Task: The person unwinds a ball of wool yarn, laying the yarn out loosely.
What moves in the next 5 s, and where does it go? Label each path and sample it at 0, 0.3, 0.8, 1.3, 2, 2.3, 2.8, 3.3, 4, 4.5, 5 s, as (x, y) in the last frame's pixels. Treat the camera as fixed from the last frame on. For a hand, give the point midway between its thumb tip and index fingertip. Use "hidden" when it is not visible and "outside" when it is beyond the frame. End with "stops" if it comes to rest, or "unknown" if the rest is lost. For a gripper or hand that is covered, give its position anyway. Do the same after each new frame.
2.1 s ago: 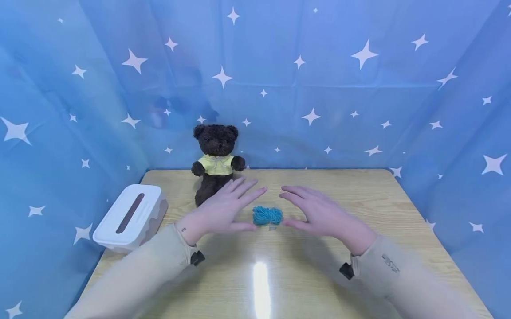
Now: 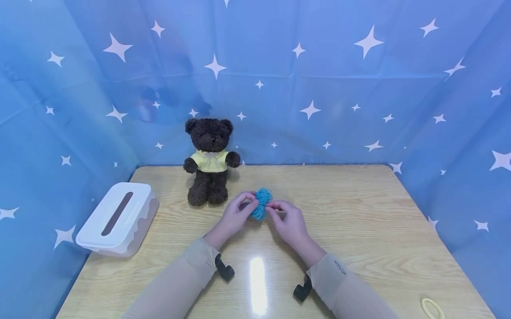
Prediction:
ball of blue yarn: (261, 204) (257, 205) (251, 214) (251, 212) (249, 213) (247, 212) (246, 209) stops
right hand: (273, 208) (273, 209) (274, 210) (280, 207) (288, 204) (291, 203) (301, 200) (309, 199) (317, 199) (317, 203) (297, 201)

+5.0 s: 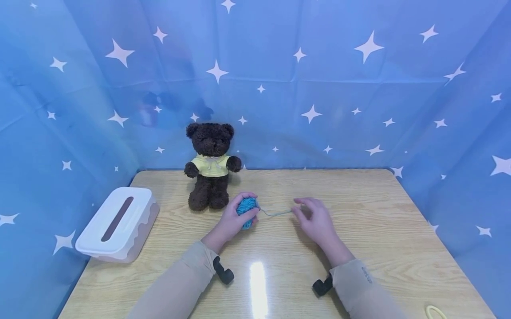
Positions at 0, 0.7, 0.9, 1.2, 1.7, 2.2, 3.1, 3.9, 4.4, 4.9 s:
right hand: (299, 205) (271, 213) (274, 213) (278, 211) (294, 204) (313, 199) (328, 203) (273, 212) (295, 203) (319, 196)

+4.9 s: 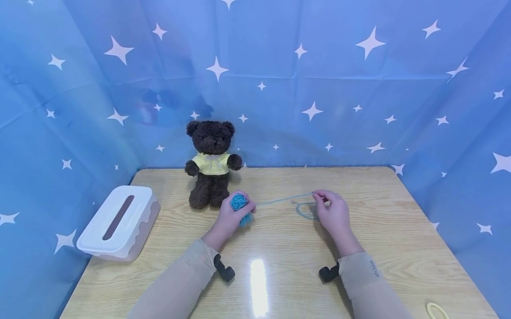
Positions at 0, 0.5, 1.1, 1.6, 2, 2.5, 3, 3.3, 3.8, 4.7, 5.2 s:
right hand: (320, 194) (332, 202) (295, 202) (266, 214) (283, 205) (312, 198) (330, 201) (332, 202) (290, 203) (278, 203) (311, 197)

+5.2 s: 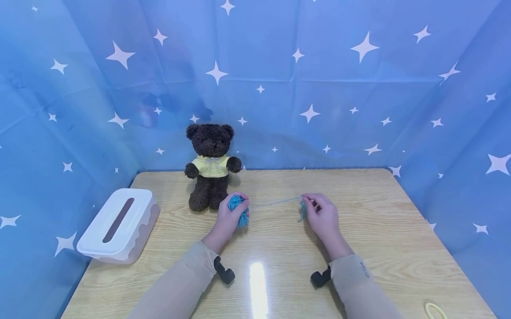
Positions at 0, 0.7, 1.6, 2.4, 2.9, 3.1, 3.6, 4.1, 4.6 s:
right hand: (310, 198) (334, 202) (286, 205) (267, 210) (285, 202) (290, 201) (298, 199) (312, 198) (324, 197)

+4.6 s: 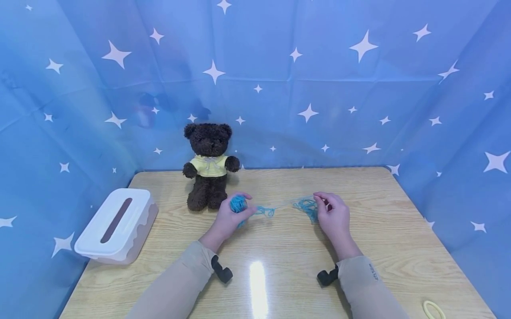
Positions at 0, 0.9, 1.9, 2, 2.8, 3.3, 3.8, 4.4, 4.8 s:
left hand: (259, 203) (256, 208) (257, 207) (255, 206) (257, 204) (260, 207) (258, 205) (256, 200) (250, 195)
right hand: (322, 196) (323, 195) (330, 194) (333, 193) (303, 201) (273, 213) (288, 208) (322, 192) (331, 201)

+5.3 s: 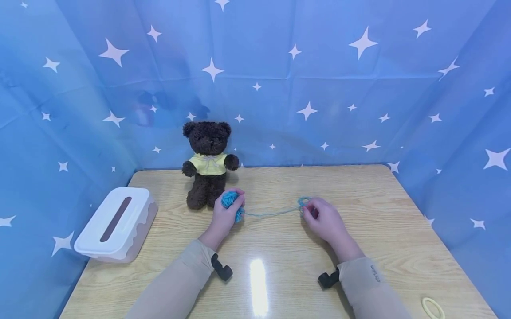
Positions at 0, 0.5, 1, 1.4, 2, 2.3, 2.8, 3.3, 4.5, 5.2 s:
right hand: (312, 210) (305, 199) (255, 212) (276, 195) (322, 183) (328, 190) (294, 191) (265, 212) (262, 213) (295, 188)

